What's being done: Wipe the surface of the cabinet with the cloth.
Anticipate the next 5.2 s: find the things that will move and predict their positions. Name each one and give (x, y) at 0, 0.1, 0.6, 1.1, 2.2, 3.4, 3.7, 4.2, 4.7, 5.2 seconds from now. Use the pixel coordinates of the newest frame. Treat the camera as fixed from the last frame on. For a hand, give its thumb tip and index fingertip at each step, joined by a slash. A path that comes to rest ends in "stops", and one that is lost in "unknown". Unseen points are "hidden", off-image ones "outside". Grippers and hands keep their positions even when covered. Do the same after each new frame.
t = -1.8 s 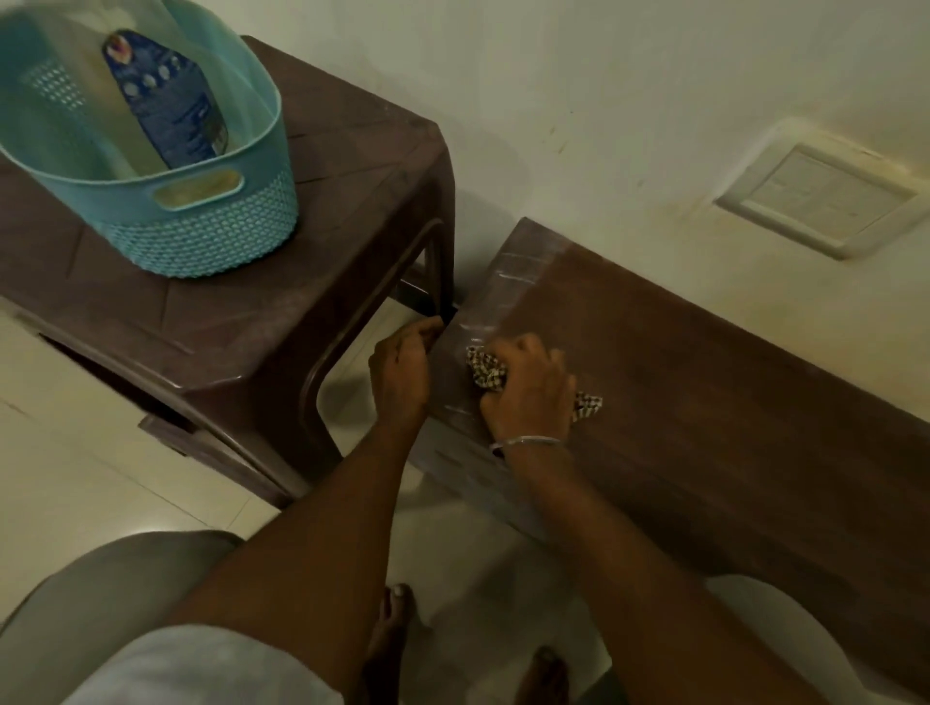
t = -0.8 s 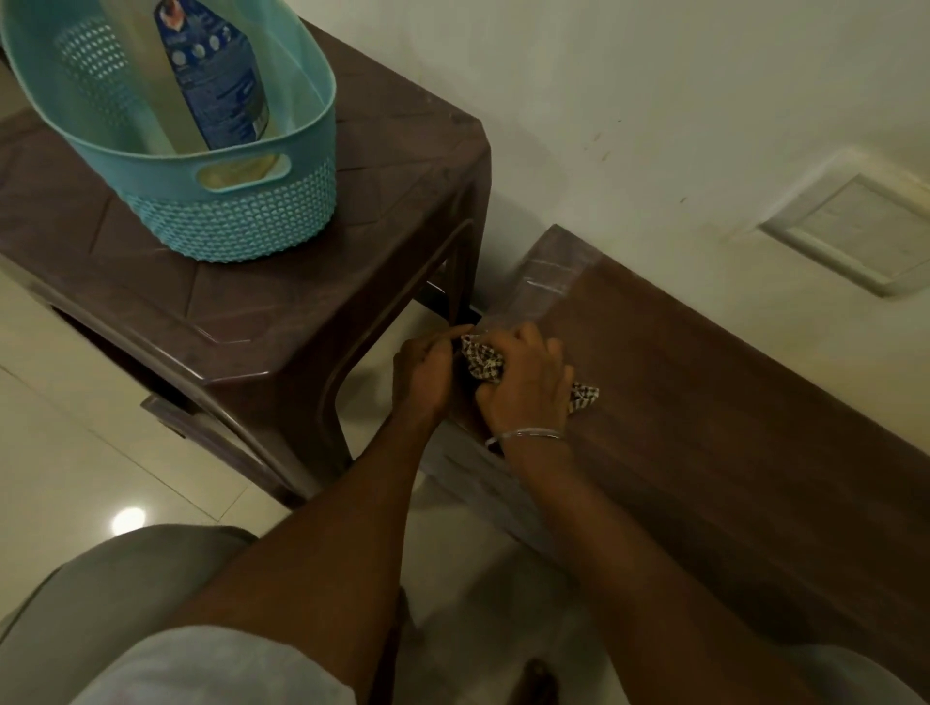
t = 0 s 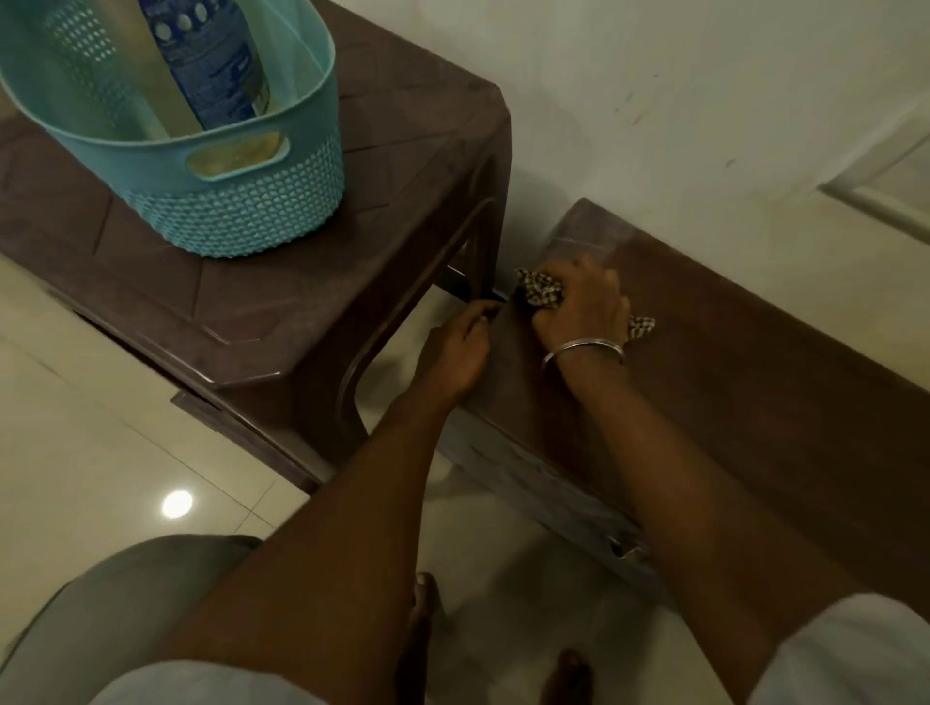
black and white checkered cloth: (543, 289) (542, 301) (568, 273) (607, 235) (579, 209) (884, 367) outside outside outside outside
left hand: (482, 315)/(501, 306) (497, 302)/(510, 291) (538, 263)/(544, 249) (549, 247)/(547, 232) (579, 202)/(586, 211) (909, 383)/(849, 342) outside/(928, 398) outside outside (835, 597)/(833, 529)
right hand: (546, 309)/(538, 273) (546, 322)/(534, 284) (573, 289)/(561, 251) (613, 253)/(608, 221) (588, 210)/(573, 196) (905, 382)/(891, 366) outside outside outside outside

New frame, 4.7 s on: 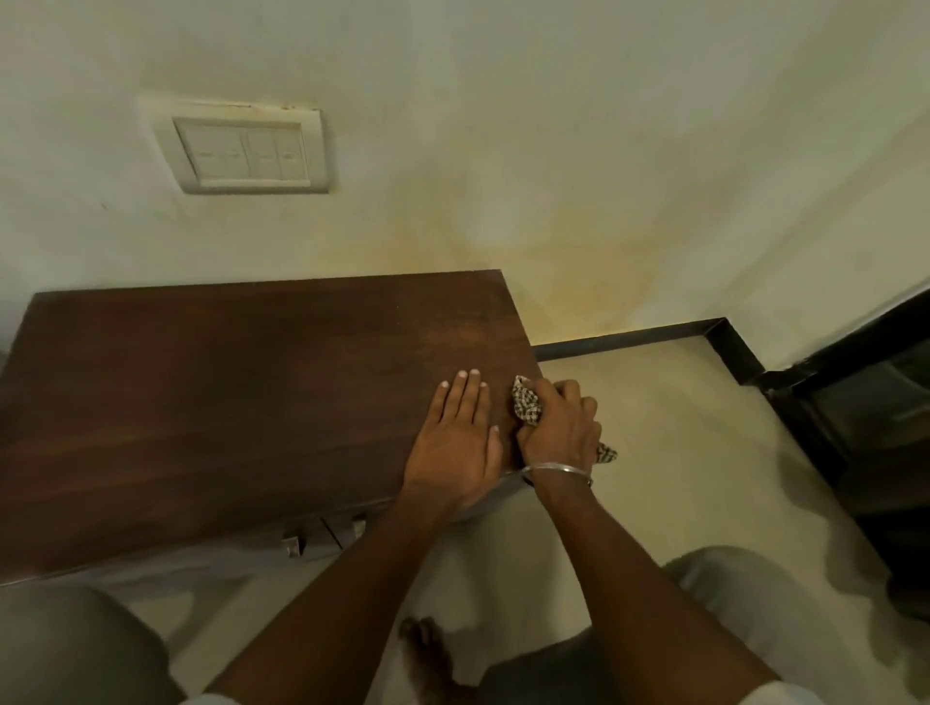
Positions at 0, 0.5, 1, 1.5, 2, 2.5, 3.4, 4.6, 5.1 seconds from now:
black and white checkered cloth: (529, 403) (495, 450) (322, 484) (54, 559) outside outside (323, 495) (362, 546) (363, 545)
left hand: (496, 425)/(479, 386) (397, 457)/(386, 410) (234, 478)/(215, 432) outside outside outside (228, 484)/(185, 446) (264, 520)/(234, 467) (267, 517)/(235, 467)
right hand: (526, 423)/(532, 386) (486, 480)/(498, 435) (322, 528)/(315, 471) (71, 577)/(42, 540) outside (13, 442)/outside (340, 524)/(308, 474) (351, 549)/(372, 527) (366, 542)/(377, 535)

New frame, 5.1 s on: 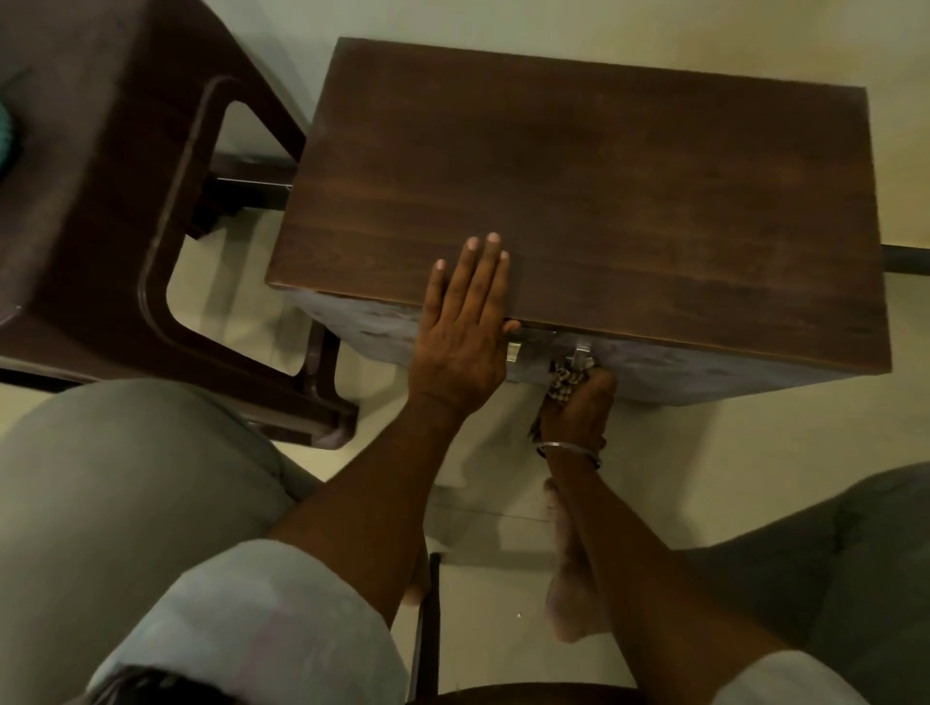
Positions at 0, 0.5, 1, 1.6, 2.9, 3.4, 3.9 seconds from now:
black and white checkered cloth: (565, 378) (566, 373) (568, 372) (562, 371) (543, 422) (544, 438) (542, 433)
left hand: (512, 311)/(496, 252) (510, 309)/(494, 248) (509, 309)/(495, 251) (510, 309)/(494, 252) (494, 298)/(472, 240) (496, 299)/(479, 241) (494, 299)/(480, 244)
right hand: (570, 376)/(580, 375) (563, 377)/(583, 368) (564, 374)/(580, 373) (565, 370)/(576, 373) (514, 357)/(527, 370) (504, 350)/(528, 354) (502, 362)/(524, 367)

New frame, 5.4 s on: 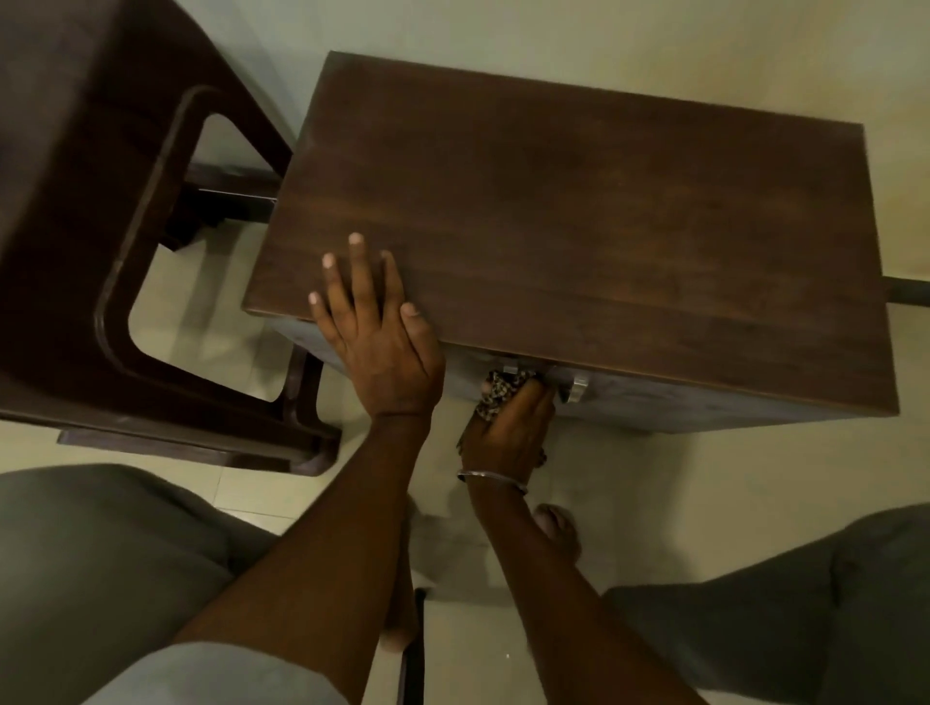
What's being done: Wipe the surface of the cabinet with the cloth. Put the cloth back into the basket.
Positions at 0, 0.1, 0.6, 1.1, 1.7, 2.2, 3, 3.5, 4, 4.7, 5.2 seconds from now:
black and white checkered cloth: (501, 391) (499, 395) (500, 397) (499, 398) (506, 390) (501, 396) (590, 402) (564, 402) (560, 403) (577, 404) (392, 262)
left hand: (404, 298)/(380, 253) (404, 298)/(380, 253) (405, 300)/(380, 252) (402, 300)/(385, 255) (406, 300)/(379, 251) (405, 302)/(380, 256) (409, 302)/(366, 254) (454, 305)/(424, 244) (455, 306)/(426, 244) (484, 338)/(471, 270) (280, 225)/(268, 122)
right hand: (498, 402)/(521, 379) (496, 405)/(521, 382) (491, 397)/(519, 378) (495, 404)/(521, 382) (496, 392)/(522, 380) (498, 389)/(510, 384) (573, 401)/(604, 396) (555, 395)/(578, 398) (551, 392)/(574, 400) (545, 405)/(589, 381) (362, 305)/(412, 214)

